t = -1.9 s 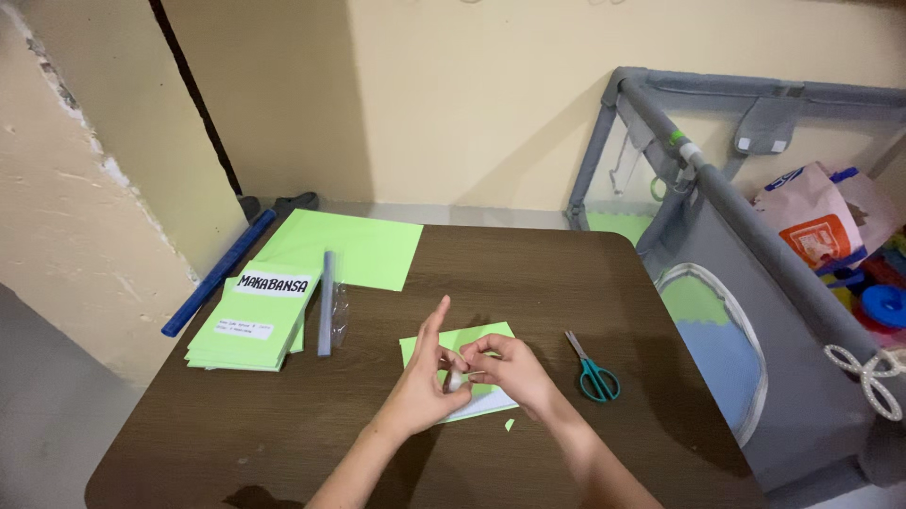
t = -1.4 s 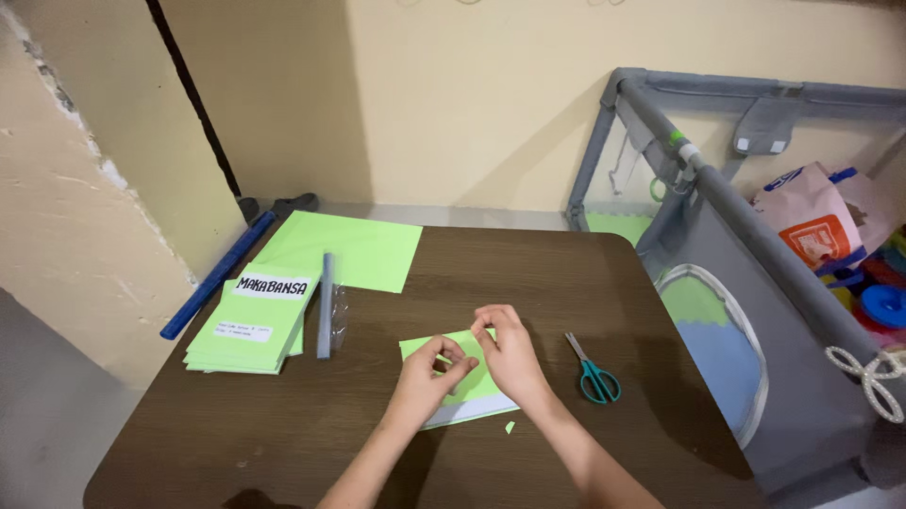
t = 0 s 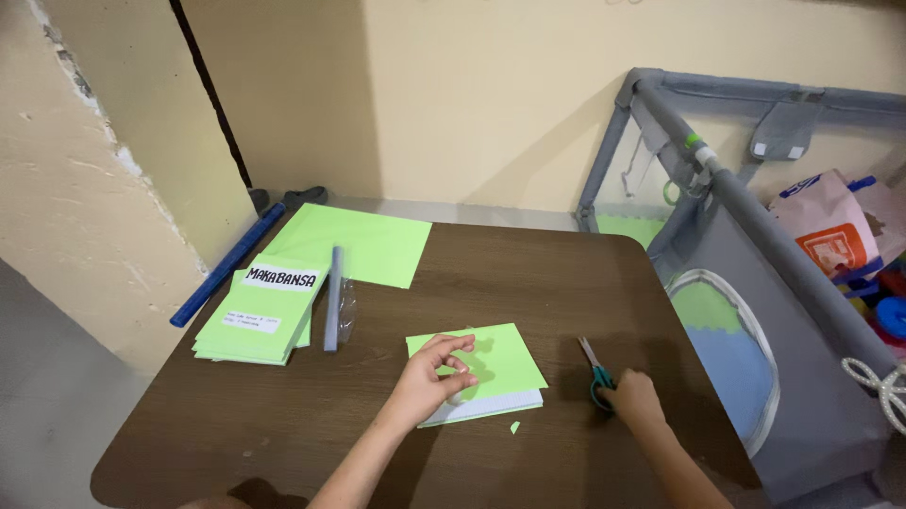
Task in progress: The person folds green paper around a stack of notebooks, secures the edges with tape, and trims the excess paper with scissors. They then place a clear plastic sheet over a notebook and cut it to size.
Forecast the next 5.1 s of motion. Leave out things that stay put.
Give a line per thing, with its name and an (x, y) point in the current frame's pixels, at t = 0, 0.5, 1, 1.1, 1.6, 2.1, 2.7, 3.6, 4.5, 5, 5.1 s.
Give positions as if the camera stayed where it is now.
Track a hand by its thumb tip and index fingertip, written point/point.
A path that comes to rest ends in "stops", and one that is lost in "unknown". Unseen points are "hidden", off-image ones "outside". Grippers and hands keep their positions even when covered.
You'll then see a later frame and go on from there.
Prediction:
teal-handled scissors: (599, 373) (539, 369) (497, 377) (497, 378) (499, 375) (584, 368) (584, 358) stops
roll of clear tape: (447, 385) (432, 386) (432, 389) (432, 390) (428, 390) (426, 391) (428, 401) (481, 372) (553, 383) (589, 389) (589, 389)
left hand: (474, 381)/(477, 338) (445, 370)/(457, 339) (445, 371)/(458, 341) (443, 372)/(458, 339) (441, 371)/(456, 335) (440, 372)/(436, 315) (442, 381)/(445, 319) (476, 363)/(449, 310) (402, 388)/(393, 358) (402, 413)/(409, 406) (406, 406)/(412, 406)
right hand: (600, 393)/(622, 395) (546, 377)/(547, 377) (499, 394)/(516, 401) (498, 394)/(521, 400) (501, 390)/(520, 395) (590, 384)/(603, 377) (461, 338)/(453, 344) (483, 381)/(533, 309) (547, 392)/(581, 315) (458, 442)/(422, 351) (458, 436)/(422, 352)

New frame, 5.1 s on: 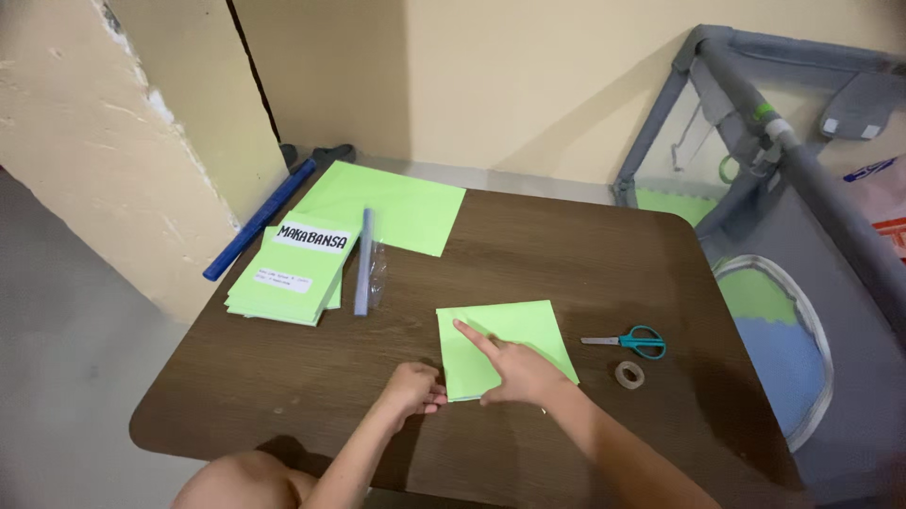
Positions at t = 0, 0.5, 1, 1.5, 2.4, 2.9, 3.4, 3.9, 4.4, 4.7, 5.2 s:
left hand: (433, 374)/(439, 374) (439, 359)/(450, 364) (462, 400)/(446, 373) (457, 395)/(447, 372) (459, 373)/(454, 371) (438, 366)/(433, 357) (455, 381)/(446, 352) (455, 387)/(452, 308) (458, 383)/(444, 320) stops
right hand: (488, 409)/(455, 322) (479, 398)/(451, 319) (485, 362)/(471, 292) (485, 361)/(471, 294) (476, 370)/(467, 295) (491, 358)/(476, 289) (490, 305)/(467, 239) (493, 288)/(485, 248) (466, 338)/(462, 337) (454, 336)/(459, 334) (453, 333)/(455, 331)

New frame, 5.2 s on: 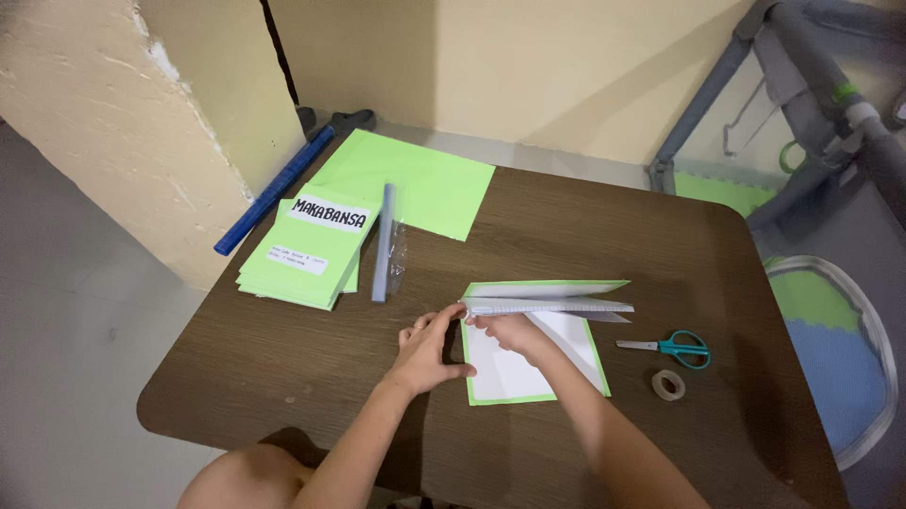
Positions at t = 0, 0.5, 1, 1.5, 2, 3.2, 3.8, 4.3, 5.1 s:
plain green-covered notebook: (537, 339) (537, 339) (536, 339) (536, 339) (536, 334) (528, 363) (516, 352) (529, 289) (494, 291)
left hand: (474, 386)/(460, 307) (474, 384)/(461, 307) (474, 386)/(460, 308) (475, 383)/(460, 306) (474, 384)/(460, 306) (460, 321)/(453, 283) (534, 416)/(528, 361) (497, 292)/(496, 296) (473, 312)/(482, 300)
right hand: (471, 324)/(473, 321) (478, 324)/(470, 320) (472, 330)/(469, 321) (468, 338)/(470, 320) (468, 339)/(477, 318) (569, 425)/(563, 415) (565, 381)/(568, 368) (622, 339)/(629, 324) (662, 313)/(655, 309)

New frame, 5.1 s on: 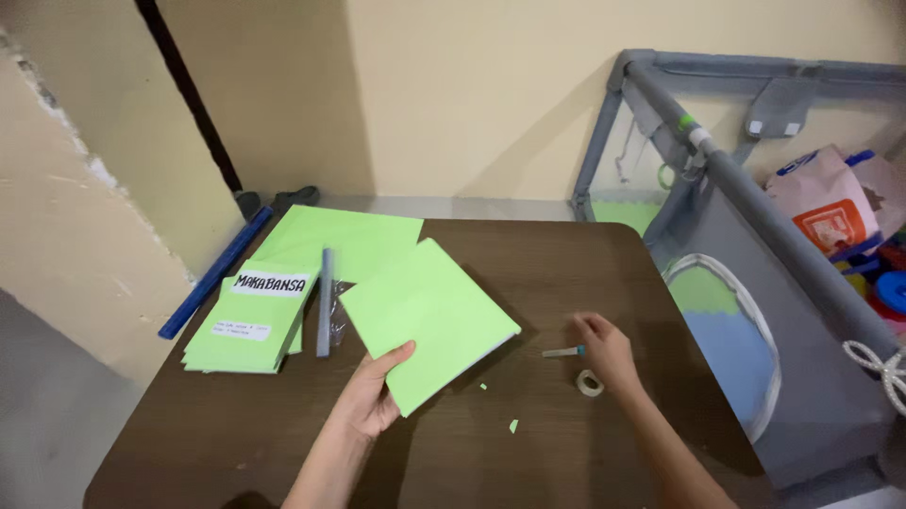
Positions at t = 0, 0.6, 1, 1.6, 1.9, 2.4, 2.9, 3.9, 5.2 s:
teal-handled scissors: (578, 351) (591, 349) (597, 336) (513, 340) (510, 329) (510, 316) (508, 312) (514, 316) (506, 315)
plain green-covered notebook: (428, 324) (428, 313) (394, 290) (394, 307) (395, 315) (397, 320) (396, 315) (393, 324) (397, 323)
left hand: (408, 344)/(419, 334) (405, 331)/(416, 328) (395, 325)/(399, 309) (423, 351)/(414, 336) (431, 363)/(424, 351) (440, 363)/(432, 345) (442, 363)/(442, 350) (432, 361)/(428, 347) (439, 364)/(437, 352)
right hand: (579, 320)/(576, 318) (602, 365)/(605, 351) (617, 348)/(624, 345) (511, 346)/(494, 376) (508, 336)/(489, 358) (502, 320)/(483, 343) (500, 315)/(485, 332) (509, 315)/(494, 350) (495, 318)/(481, 345)

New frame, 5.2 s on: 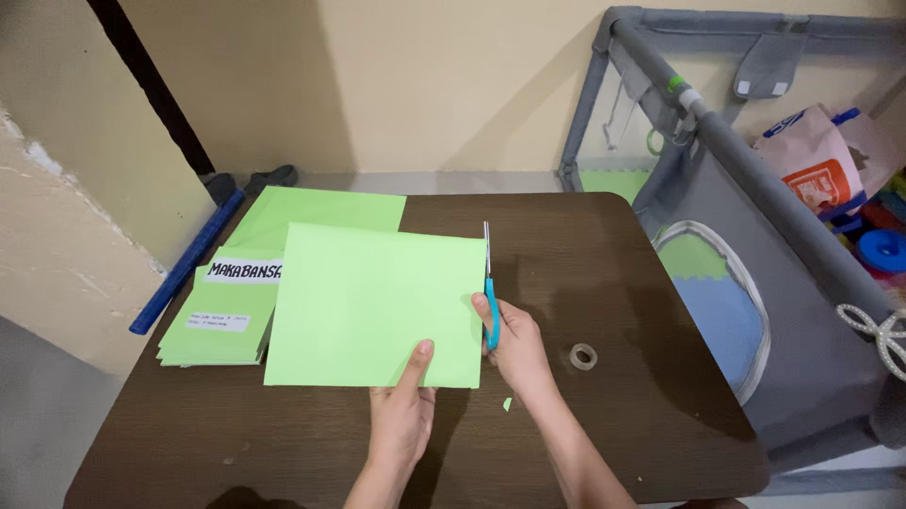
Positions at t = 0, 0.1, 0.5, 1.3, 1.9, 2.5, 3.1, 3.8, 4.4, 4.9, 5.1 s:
teal-handled scissors: (490, 293) (505, 287) (539, 288) (538, 215) (544, 321) (540, 309) stops
plain green-covered notebook: (378, 305) (379, 305) (371, 283) (426, 309) (383, 307) (380, 284) (382, 237) (359, 224) stops
green notebook labeled MAKABANSA: (228, 304) (228, 304) (228, 304) (228, 304) (228, 304) (228, 304) (228, 304) (228, 304) (228, 304) (253, 311) (255, 309)
rolled clear plastic sheet: hidden hidden (297, 276) (297, 276) (297, 276) (297, 276) (297, 276) (297, 276) (301, 276) (394, 320) (422, 313)
left hand: (423, 345)/(421, 333) (422, 346)/(418, 333) (399, 334)/(401, 319) (394, 354)/(409, 294) (379, 352)/(372, 322) (423, 325)/(388, 289) (346, 337)/(341, 317) (270, 336)/(265, 325) (286, 356)/(270, 323) (239, 337)/(188, 324) (244, 341)/(206, 341)
right hand: (479, 295)/(467, 323) (495, 288)/(476, 311) (530, 302)/(539, 310) (491, 233)/(502, 240) (543, 331)/(559, 337) (393, 370)/(404, 306) (403, 256)/(420, 237) (395, 271)/(425, 244) (334, 335)/(354, 303) (430, 374)/(431, 360) (441, 373)/(442, 361)

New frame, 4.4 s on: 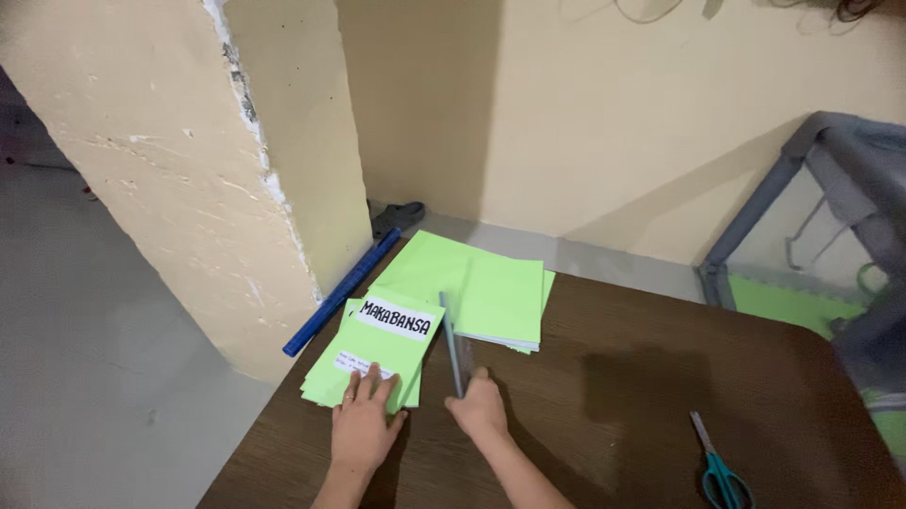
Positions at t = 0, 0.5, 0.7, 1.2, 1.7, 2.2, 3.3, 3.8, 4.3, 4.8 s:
green notebook labeled MAKABANSA: (379, 353) (381, 356) (383, 353) (379, 351) (379, 351) (379, 351) (377, 351) (379, 339) (578, 438) (605, 486)
rolled clear plastic sheet: (454, 349) (533, 421) (563, 421) (591, 374) (757, 402) (711, 422) (641, 443) (669, 445) (691, 443) (655, 448)
green paper scrap: outside outside outside outside outside (538, 355) hidden hidden hidden hidden
left hand: (404, 416)/(395, 374) (358, 375)/(316, 347) (362, 381)/(327, 369) (420, 375)/(411, 345) outside/(644, 475) outside/(632, 449) (362, 363)/(331, 362) (341, 342)/(326, 319) (539, 441)/(527, 425) (586, 440)/(561, 424)
right hand: (449, 403)/(473, 371) (539, 479)/(539, 460) (549, 481)/(550, 465) (583, 440)/(582, 428) (722, 458)/(719, 447) (684, 467)/(676, 460) (629, 487)/(627, 481) (650, 489)/(645, 482) (665, 480)/(658, 469) (630, 495)/(627, 487)

